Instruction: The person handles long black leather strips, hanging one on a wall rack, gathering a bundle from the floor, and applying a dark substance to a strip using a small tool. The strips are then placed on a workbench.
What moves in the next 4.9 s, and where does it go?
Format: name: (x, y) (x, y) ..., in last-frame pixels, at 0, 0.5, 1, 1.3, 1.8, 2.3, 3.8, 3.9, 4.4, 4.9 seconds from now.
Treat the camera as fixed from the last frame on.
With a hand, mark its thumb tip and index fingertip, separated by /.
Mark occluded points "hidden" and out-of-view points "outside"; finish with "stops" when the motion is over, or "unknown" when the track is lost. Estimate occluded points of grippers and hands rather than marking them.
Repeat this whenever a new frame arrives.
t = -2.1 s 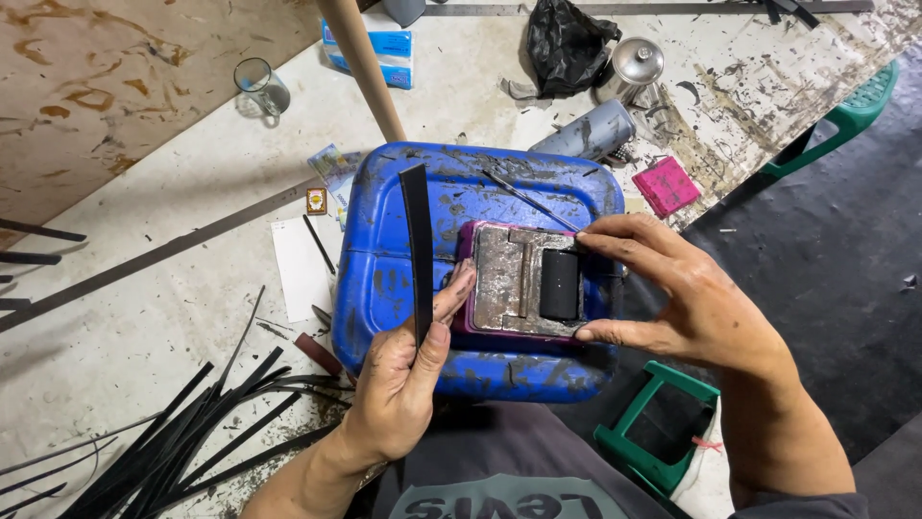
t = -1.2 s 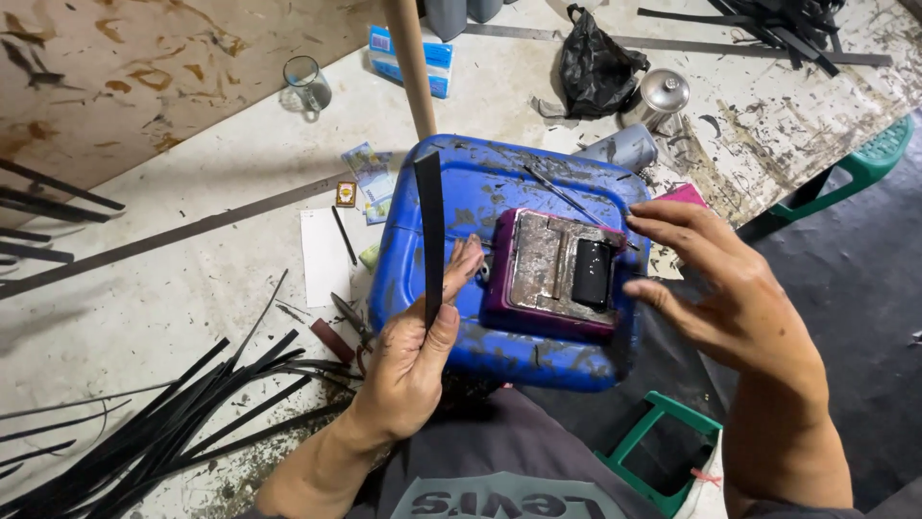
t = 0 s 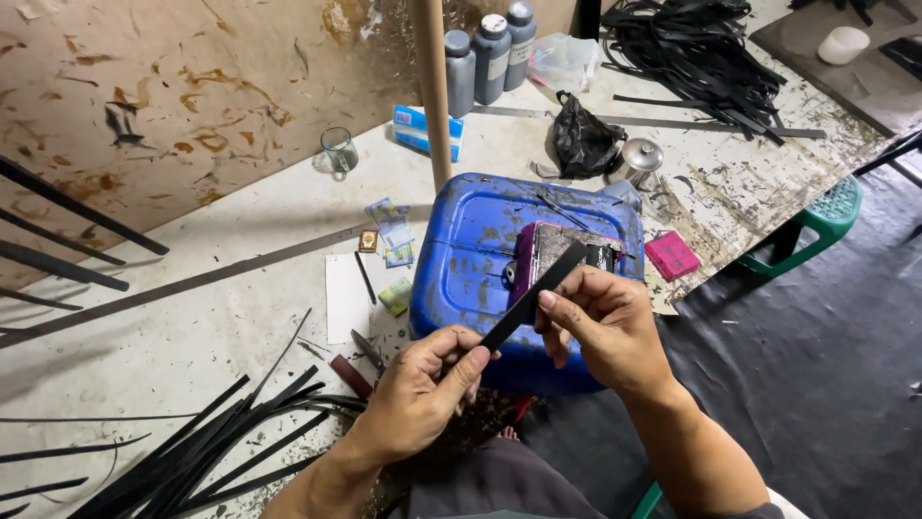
long black leather strip: (504, 329) (487, 262) (578, 258) (366, 354) hidden hidden hidden hidden (539, 263) (530, 264)
left hand: (488, 358)/(491, 363) (477, 285)/(481, 256) (566, 245)/(525, 246) (556, 244)/(547, 258) (578, 238)/(584, 251) (586, 248)/(591, 263) (597, 253)/(621, 268) (591, 249)/(608, 265) (517, 260)/(503, 256) (512, 262)/(511, 259)
right hand: (543, 300)/(555, 317) (585, 288)/(612, 263) (599, 276)/(595, 267) (590, 271)/(584, 261) (611, 262)/(596, 259) (623, 264)/(615, 271) (622, 267)/(630, 286) (622, 266)/(622, 277) (594, 271)/(593, 266) (597, 276)/(599, 269)

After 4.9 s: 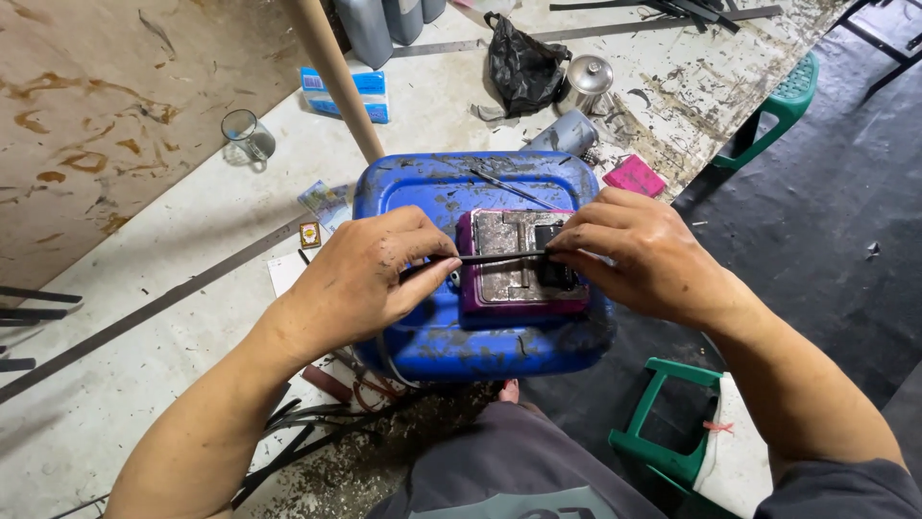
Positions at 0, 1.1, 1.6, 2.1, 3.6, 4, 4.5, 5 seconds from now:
long black leather strip: (475, 259) (545, 256) (550, 260) (549, 258) (558, 260) (566, 259) stops
left hand: (453, 264)/(453, 258) (524, 260)/(512, 258) (539, 265)/(529, 263) (537, 266)/(528, 263) (529, 262)/(525, 264) stops
right hand: (553, 257)/(555, 248) (604, 255)/(614, 251) (575, 254)/(581, 252) (565, 259)/(570, 253) (588, 266)/(595, 259) (609, 263)/(620, 258) stops

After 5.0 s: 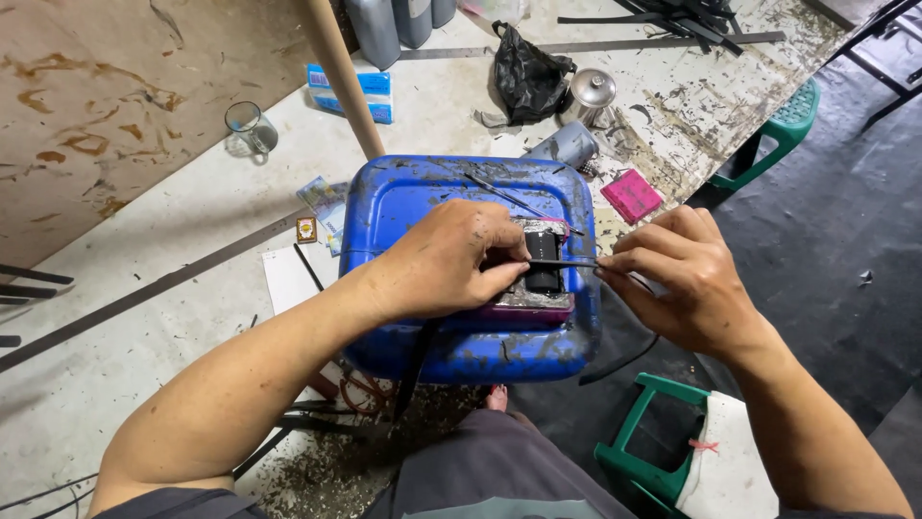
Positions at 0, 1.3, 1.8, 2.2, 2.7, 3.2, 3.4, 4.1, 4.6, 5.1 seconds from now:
right hand: (601, 267)/(605, 270) (580, 266)/(587, 272) (584, 271)/(591, 269) (566, 270)/(576, 270) (571, 271)/(582, 269) (570, 271)/(583, 270) (574, 274)/(584, 269) (565, 269)/(578, 269) (563, 270)/(574, 270) (578, 269)/(589, 278)

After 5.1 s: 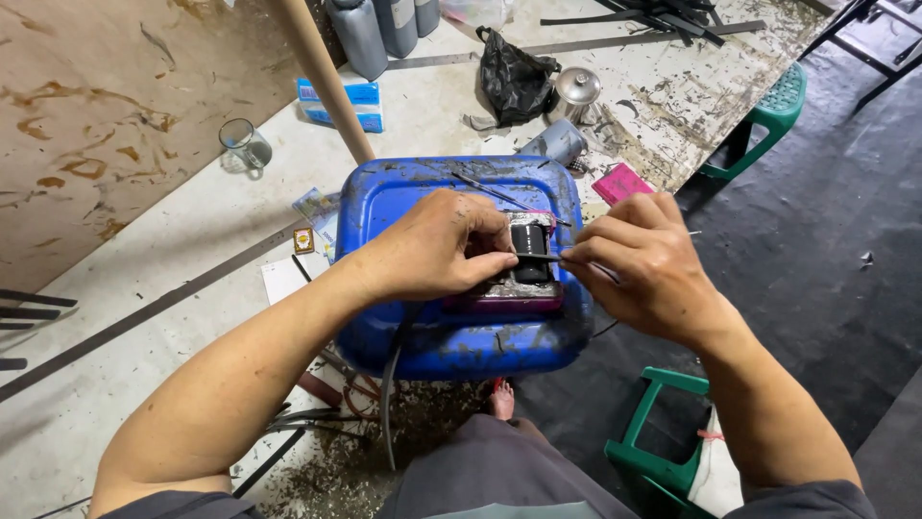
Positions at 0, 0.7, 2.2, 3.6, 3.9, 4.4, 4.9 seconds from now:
long black leather strip: (539, 257) (536, 256) (529, 255) (543, 257) (563, 257) (591, 256) (619, 257)
left hand: (509, 259)/(504, 264) (509, 257)/(505, 262) (509, 261)/(505, 266) (514, 266)/(512, 268) (531, 256)/(532, 269) (545, 265)/(542, 254) (560, 234)/(598, 237)
right hand: (566, 258)/(576, 266) (556, 259)/(565, 258) (546, 252)/(551, 259) (563, 250)/(572, 262) (580, 254)/(591, 260) (611, 252)/(614, 256) (636, 257)/(641, 259)

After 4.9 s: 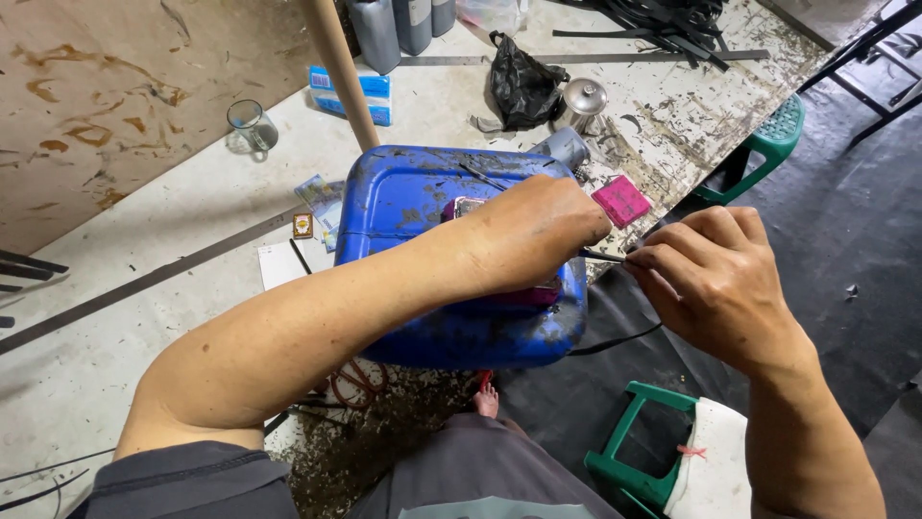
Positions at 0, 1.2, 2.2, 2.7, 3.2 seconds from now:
long black leather strip: (612, 258) (629, 258) (633, 361) (610, 424) outside
left hand: (557, 232)/(593, 237) (581, 252)/(576, 247) (627, 356)/(618, 382) (602, 429)/(603, 448) outside
right hand: (629, 259)/(634, 260) (631, 254)/(669, 276) (640, 376)/(655, 384) (617, 426)/(635, 430) (568, 518)/(591, 514)

